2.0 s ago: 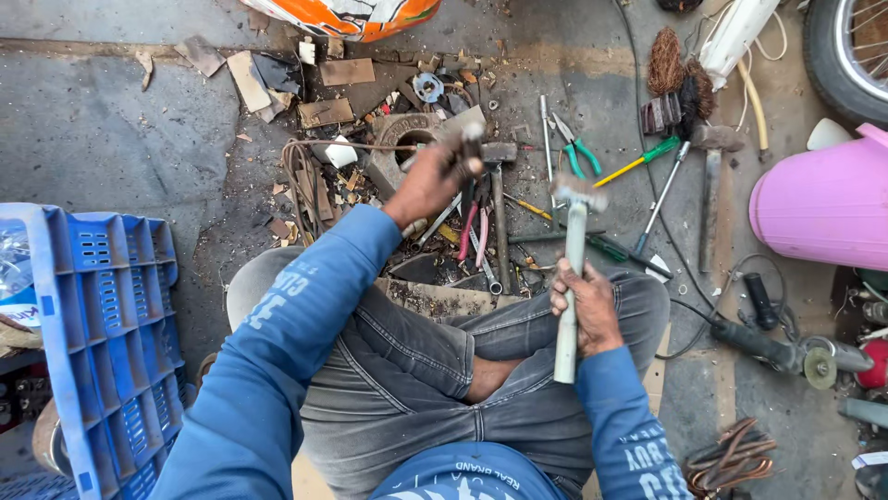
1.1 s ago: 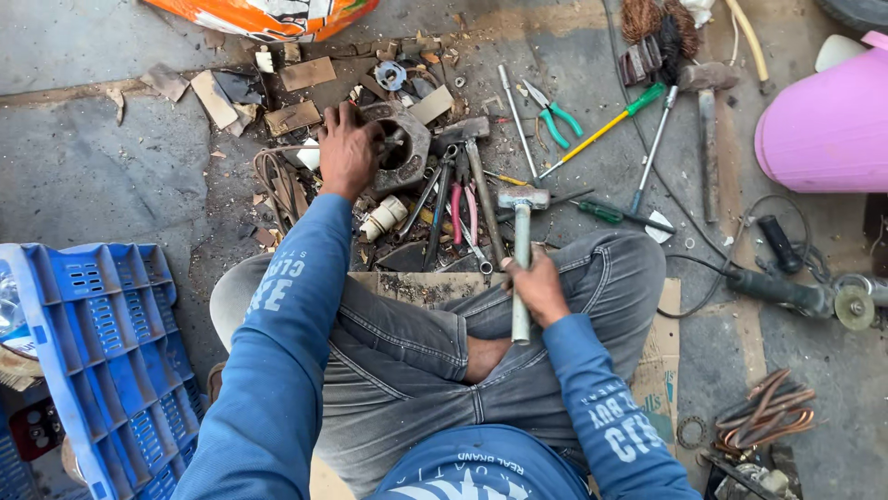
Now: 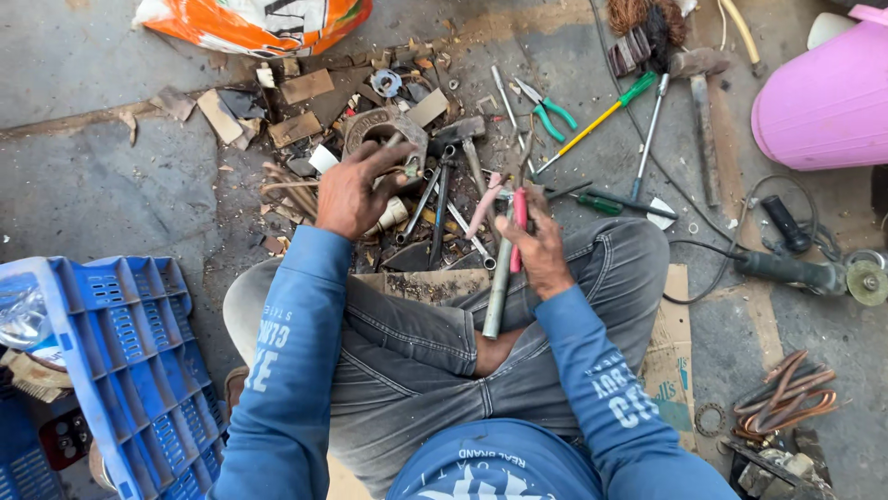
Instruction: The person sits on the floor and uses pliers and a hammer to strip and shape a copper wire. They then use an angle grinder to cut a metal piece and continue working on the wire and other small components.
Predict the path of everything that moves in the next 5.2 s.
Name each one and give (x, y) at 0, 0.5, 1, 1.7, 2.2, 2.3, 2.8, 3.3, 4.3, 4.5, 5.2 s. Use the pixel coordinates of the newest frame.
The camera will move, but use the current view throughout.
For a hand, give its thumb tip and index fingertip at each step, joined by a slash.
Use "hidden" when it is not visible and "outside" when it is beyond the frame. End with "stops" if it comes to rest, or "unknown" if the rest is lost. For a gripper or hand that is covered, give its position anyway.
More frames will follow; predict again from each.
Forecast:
red-handled pliers: (511, 197) (469, 182) (485, 117) (501, 93) (523, 102) (525, 106) (520, 125) (545, 97) (526, 157) (517, 152) (529, 90)
coiled copper wire with end fitting: (305, 192) (326, 146) (356, 64) (409, 94) (448, 107) (455, 113) (475, 144) (512, 111) (410, 201) (407, 212) (379, 228)
left hand: (405, 178)/(410, 147) (426, 167)/(422, 143) (444, 134)/(450, 114) (467, 137)/(480, 117) (503, 161)/(501, 100) (514, 156)/(505, 98) (509, 140)/(498, 108) (524, 105)/(526, 67) (410, 189)/(419, 172) (395, 195)/(395, 182) (374, 185)/(382, 186)
right hand: (498, 216)/(506, 192) (472, 230)/(471, 211) (493, 185)/(502, 176) (535, 132)/(543, 98) (551, 134)/(559, 102) (548, 140)/(557, 103) (530, 152)/(536, 120) (528, 127)/(547, 87) (512, 203)/(518, 184) (504, 200)/(506, 183) (510, 165)/(516, 125)

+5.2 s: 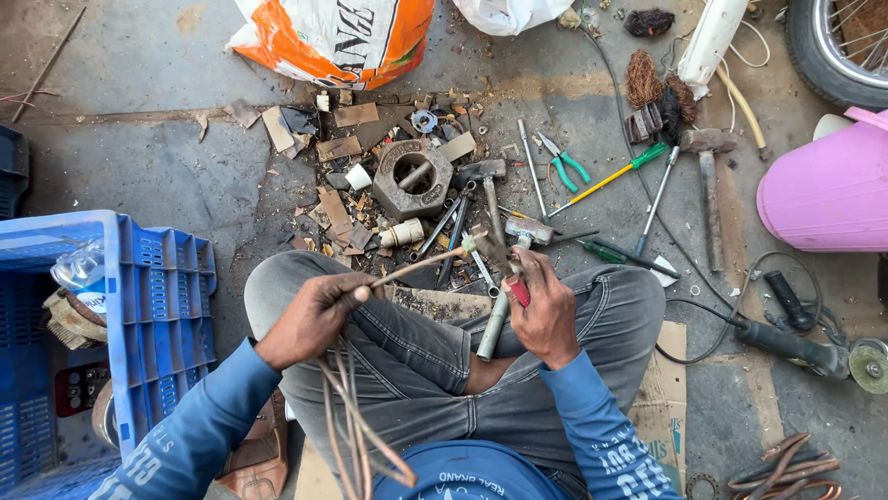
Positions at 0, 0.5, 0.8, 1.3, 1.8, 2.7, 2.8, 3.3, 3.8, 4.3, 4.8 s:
red-handled pliers: (508, 272) (509, 276) (499, 274) (490, 279) (481, 276) (470, 292) (471, 298) (480, 312) (479, 330) (474, 329) (466, 337)
coiled copper wire with end fitting: (341, 389) (329, 394) (320, 393) (323, 395) (342, 364) (335, 409) (337, 413) (336, 402) (329, 410) (323, 418) (319, 420)
left hand: (370, 291)/(380, 290) (347, 304)/(355, 293) (337, 308)/(346, 294) (331, 316)/(341, 300) (402, 351)/(394, 305) (499, 323)/(487, 275) (499, 326)/(487, 281) (459, 383)/(464, 336) (415, 329)/(412, 303) (409, 325)/(399, 300) (409, 322)/(402, 299)
right hand: (508, 283)/(517, 248) (508, 287)/(521, 242) (498, 284)/(514, 240) (485, 283)/(501, 247) (472, 284)/(484, 266) (461, 314)/(473, 271) (463, 315)/(475, 275) (468, 315)/(486, 288) (477, 329)/(496, 293) (464, 339)/(480, 306) (474, 360)/(491, 331)

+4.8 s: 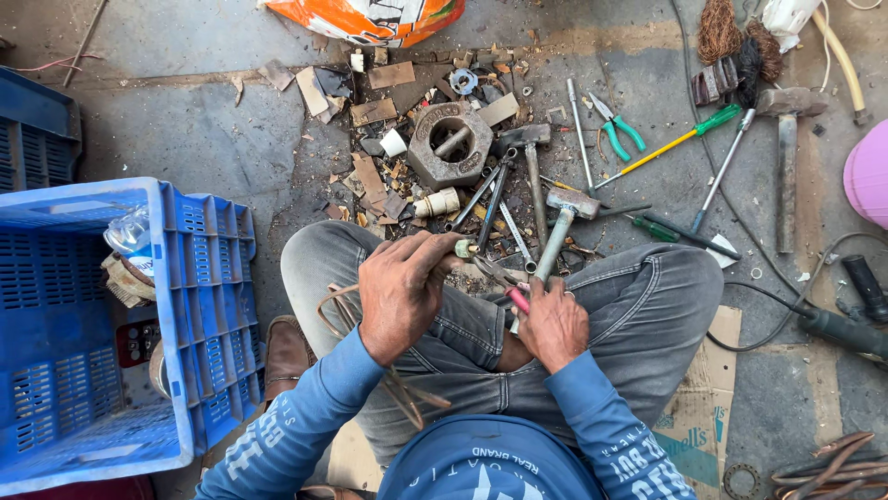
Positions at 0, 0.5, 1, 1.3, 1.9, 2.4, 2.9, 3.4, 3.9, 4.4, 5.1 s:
red-handled pliers: (509, 287) (519, 290) (504, 222) stops
coiled copper wire with end fitting: (375, 347) (371, 346) (374, 344) (375, 346) (373, 340) (362, 343) (354, 339) (316, 320) (264, 285) (248, 276) (359, 238)
left hand: (462, 261)/(456, 237) (448, 274)/(465, 246) (444, 297)/(470, 265) (441, 298)/(469, 267) (458, 278)/(468, 257) (447, 275)/(461, 255) (423, 308)/(461, 272) (448, 339)/(474, 286) (434, 355)/(481, 313) (424, 332)/(471, 299) (367, 289)/(364, 266)
right hand: (516, 311)/(535, 283) (484, 307)/(505, 252) (464, 290)/(481, 269) (467, 294)/(480, 270) (466, 284)/(480, 253) (459, 278)/(474, 250) (475, 304)/(469, 283) (483, 332)/(508, 308) (490, 359)/(516, 373) (494, 352)/(520, 357) (570, 247)/(578, 229)

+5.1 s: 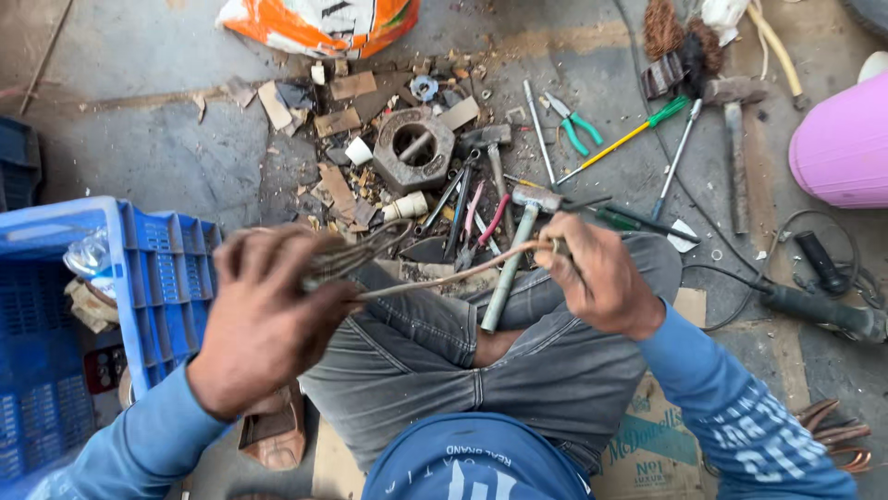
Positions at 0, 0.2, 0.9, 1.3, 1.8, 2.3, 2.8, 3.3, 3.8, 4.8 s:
red-handled pliers: (477, 229) (477, 229) (477, 229) (477, 229) (476, 233) (490, 228) (515, 152) (502, 130) (505, 133) (498, 159)
coiled copper wire with end fitting: (340, 264) (344, 251) (348, 106) (348, 143) (345, 164) (340, 183) (340, 192) (339, 196) (339, 200) (459, 107)
left hand: (351, 313)/(347, 292) (348, 261)/(340, 251) (387, 101)/(342, 113) (392, 143)/(343, 145) (404, 147)/(369, 138) (433, 171)/(410, 156) (437, 175)/(416, 163) (433, 182)/(409, 173) (431, 182)/(407, 174) (472, 94)/(455, 83)
right hand: (543, 258)/(551, 240) (540, 202)/(539, 198) (502, 208)/(505, 198) (500, 238)/(472, 224) (482, 239)/(465, 234) (495, 257)/(489, 230) (512, 200)/(515, 180) (488, 167)/(499, 157) (480, 171)/(487, 164) (550, 173)/(542, 147)

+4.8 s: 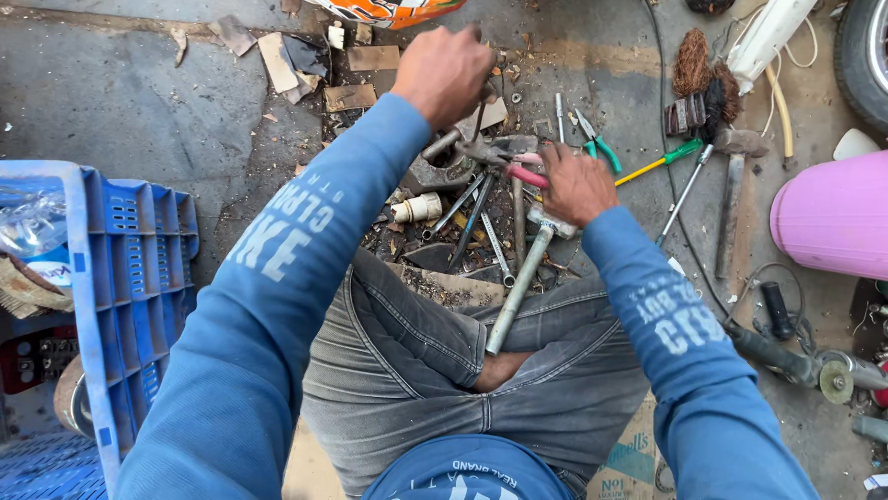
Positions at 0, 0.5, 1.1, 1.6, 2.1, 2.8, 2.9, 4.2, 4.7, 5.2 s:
red-handled pliers: (508, 162) (522, 172) (523, 213) (502, 229) (501, 220) (487, 257) (526, 224) (551, 270) (546, 313) (501, 338)
coiled copper wire with end fitting: (472, 97) (468, 98) (449, 144) (455, 188) (432, 217) (374, 267) (393, 254) (369, 346) (321, 335) (431, 354)
left hand: (489, 86)/(472, 69) (476, 67)/(463, 57) (470, 153)/(466, 125) (476, 181)/(448, 187) (453, 210)/(426, 214) (422, 256)/(374, 265) (400, 251)/(367, 255) (299, 283)/(330, 268) (248, 257)/(281, 245) (422, 333)/(438, 308)
right hand: (550, 182)/(546, 154) (531, 200)/(537, 192) (498, 228)/(499, 230) (478, 250)/(478, 248) (481, 239)/(486, 245) (465, 269)/(454, 278) (484, 271)/(479, 266) (514, 285)/(554, 239) (519, 300)/(576, 259) (499, 320)/(534, 281)

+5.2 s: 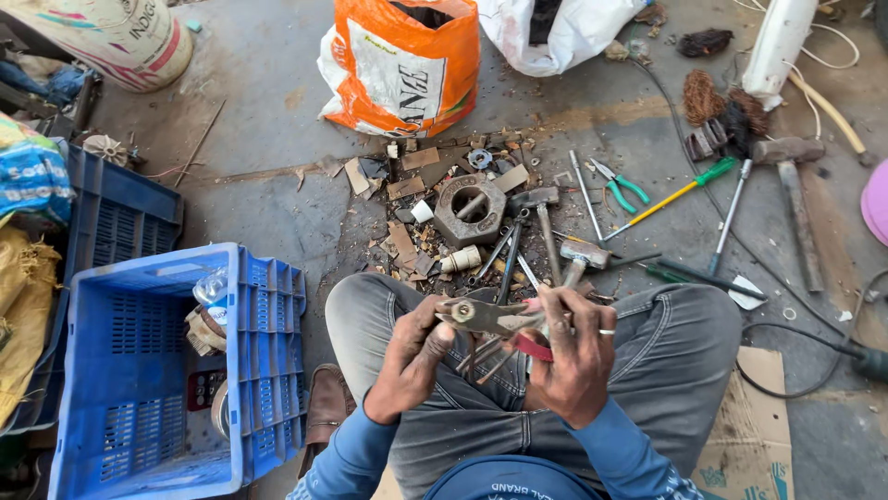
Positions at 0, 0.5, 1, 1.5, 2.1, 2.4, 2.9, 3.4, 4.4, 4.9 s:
red-handled pliers: (511, 325) (501, 325) (505, 332) (512, 332) (509, 332) (511, 341) (503, 344) (506, 352) (507, 357) (498, 364)
coiled copper wire with end fitting: (465, 347) (442, 306) (442, 309) (436, 321) (437, 321) (436, 315) (437, 312) (435, 314) (430, 316) (428, 309)
left hand: (452, 327)/(470, 315) (419, 326)/(422, 301) (425, 337)/(434, 307) (441, 330)/(451, 311) (443, 326)/(448, 304) (438, 319)/(447, 314) (436, 322)/(436, 318) (442, 327)/(441, 321) (442, 335)/(452, 334) (438, 362)/(436, 282)
right hand: (529, 327)/(545, 286) (546, 343)/(538, 283) (544, 352)/(536, 289) (555, 351)/(543, 291) (538, 353)/(535, 295) (512, 368)/(512, 315) (513, 376)/(514, 314) (508, 383)/(512, 322) (531, 392)/(512, 315) (521, 413)/(498, 336)

